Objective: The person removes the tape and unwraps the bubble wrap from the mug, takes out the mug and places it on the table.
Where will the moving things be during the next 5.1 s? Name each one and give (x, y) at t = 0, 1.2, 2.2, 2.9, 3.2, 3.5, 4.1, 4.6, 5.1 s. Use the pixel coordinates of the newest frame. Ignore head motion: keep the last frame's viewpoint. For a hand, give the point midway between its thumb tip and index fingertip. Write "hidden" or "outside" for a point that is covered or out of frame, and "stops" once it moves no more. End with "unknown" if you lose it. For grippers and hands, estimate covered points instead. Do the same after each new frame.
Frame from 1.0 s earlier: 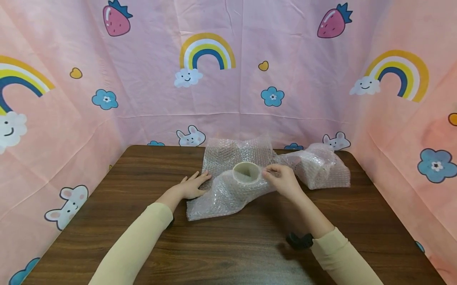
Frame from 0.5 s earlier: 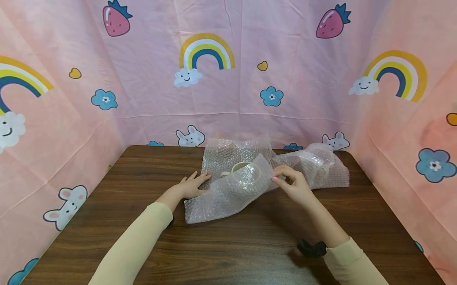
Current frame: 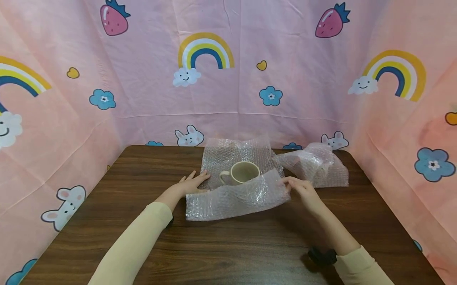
bubble wrap sheet: (237, 188) (240, 190) (240, 195) stops
left hand: (203, 182) (200, 180) (200, 178) (201, 180) (199, 189) (198, 197) stops

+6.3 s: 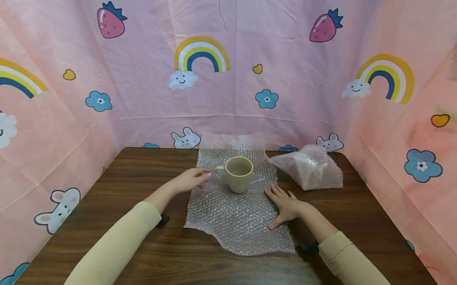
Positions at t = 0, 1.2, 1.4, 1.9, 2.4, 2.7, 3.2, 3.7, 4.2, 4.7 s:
left hand: (204, 173) (212, 164) (213, 166) (214, 170) (214, 169) (214, 170) (212, 175) (212, 176) stops

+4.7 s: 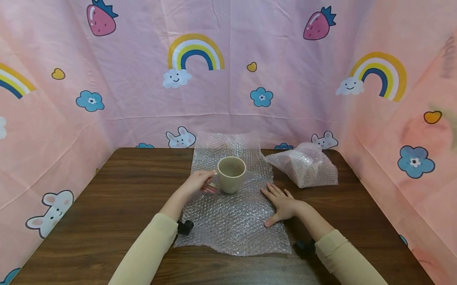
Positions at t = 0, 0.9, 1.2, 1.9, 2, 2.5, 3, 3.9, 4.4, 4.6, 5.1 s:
cream ceramic mug: (231, 175) (218, 167) (214, 166) (200, 163) (197, 162) (183, 160) (172, 161) (168, 165) stops
left hand: (204, 177) (192, 175) (191, 174) (179, 172) (176, 172) (162, 171) (155, 173) (152, 176) stops

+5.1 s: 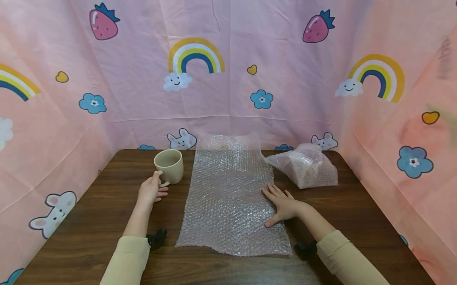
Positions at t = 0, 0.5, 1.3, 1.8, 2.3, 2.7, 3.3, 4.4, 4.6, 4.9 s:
left hand: (153, 178) (153, 178) (151, 175) (149, 168) (166, 162) (182, 159) (209, 154) (246, 151) (250, 151) (256, 154)

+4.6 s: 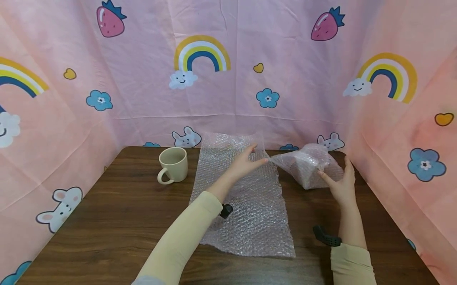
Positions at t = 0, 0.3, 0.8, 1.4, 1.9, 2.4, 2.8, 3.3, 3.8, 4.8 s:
left hand: (255, 150) (261, 153) (273, 156) (282, 156) (286, 161) (287, 162) (287, 163) (289, 164) (290, 164) (289, 156)
right hand: (327, 163) (327, 166) (325, 169) (322, 170) (319, 170) (316, 170) (316, 169) (317, 169) (319, 167) (319, 161)

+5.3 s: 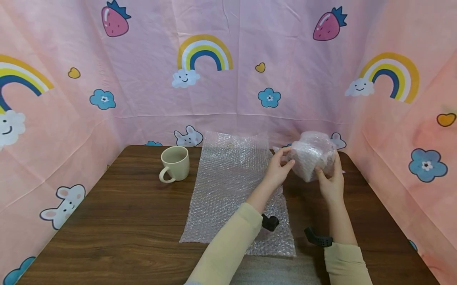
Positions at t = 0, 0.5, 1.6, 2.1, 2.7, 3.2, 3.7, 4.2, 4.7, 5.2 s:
bubble-wrapped bundle: (313, 156) (306, 154) (285, 157) (273, 161) (263, 166) (258, 169) (255, 171) stops
left hand: (286, 153) (279, 152) (257, 155) (246, 160) (237, 164) (232, 168) (230, 170) (228, 170) stops
right hand: (318, 158) (312, 156) (289, 159) (278, 163) (268, 168) (262, 172) (262, 174) (260, 174) (262, 174) (266, 170)

